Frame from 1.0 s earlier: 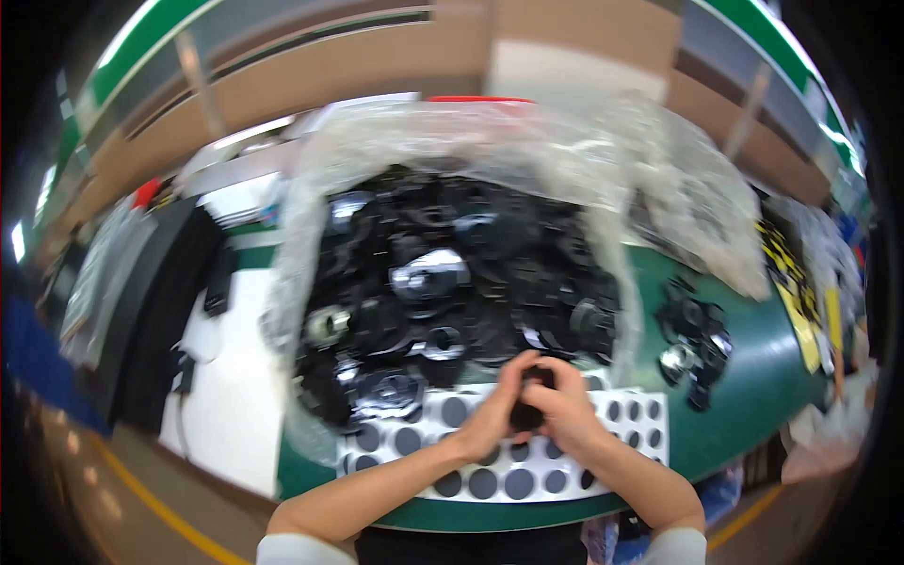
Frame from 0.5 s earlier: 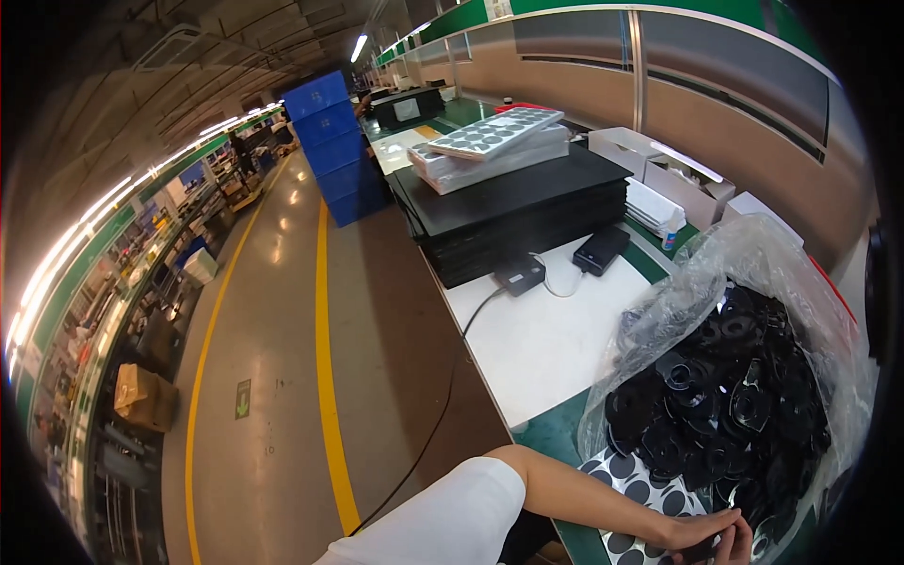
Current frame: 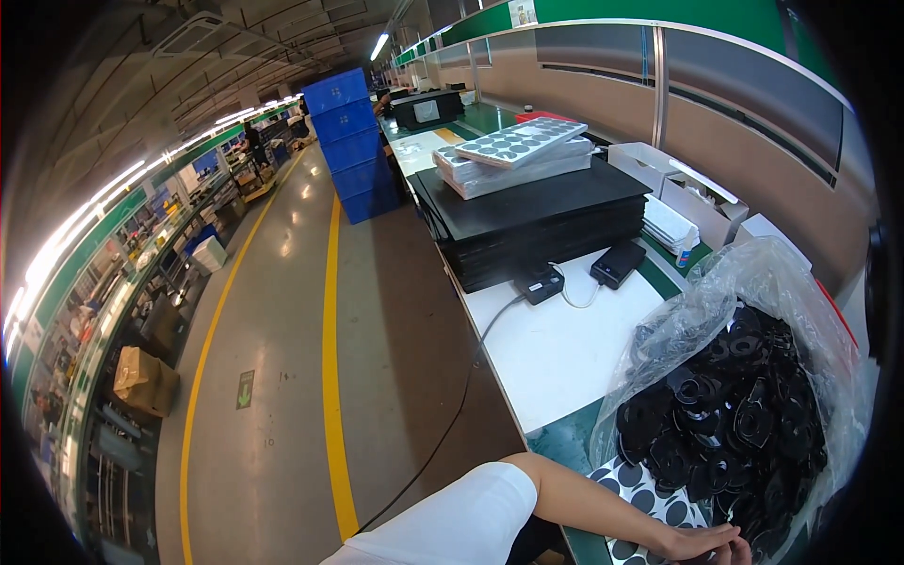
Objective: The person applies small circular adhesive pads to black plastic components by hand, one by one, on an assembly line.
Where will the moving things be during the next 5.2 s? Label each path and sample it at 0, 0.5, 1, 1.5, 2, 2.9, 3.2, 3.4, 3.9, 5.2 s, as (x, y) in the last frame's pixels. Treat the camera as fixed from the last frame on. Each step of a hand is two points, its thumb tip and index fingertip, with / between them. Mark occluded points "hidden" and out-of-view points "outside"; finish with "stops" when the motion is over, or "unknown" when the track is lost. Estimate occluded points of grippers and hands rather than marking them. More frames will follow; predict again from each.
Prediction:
left hand: (740, 529)/(735, 556) (739, 535)/(733, 561) (737, 527)/(731, 554) (734, 536)/(735, 557) (736, 515)/(727, 550) (734, 509)/(718, 546) (735, 504)/(714, 546) (735, 502)/(714, 546) (732, 501)/(712, 546) (728, 536)/(719, 545)
right hand: (724, 545)/(726, 538) (722, 550)/(723, 542) (722, 551)/(723, 542) (721, 552)/(723, 543) (728, 554)/(727, 544) (735, 553)/(735, 549) (737, 551)/(735, 548) (740, 550)/(737, 548) (738, 551)/(739, 543) outside

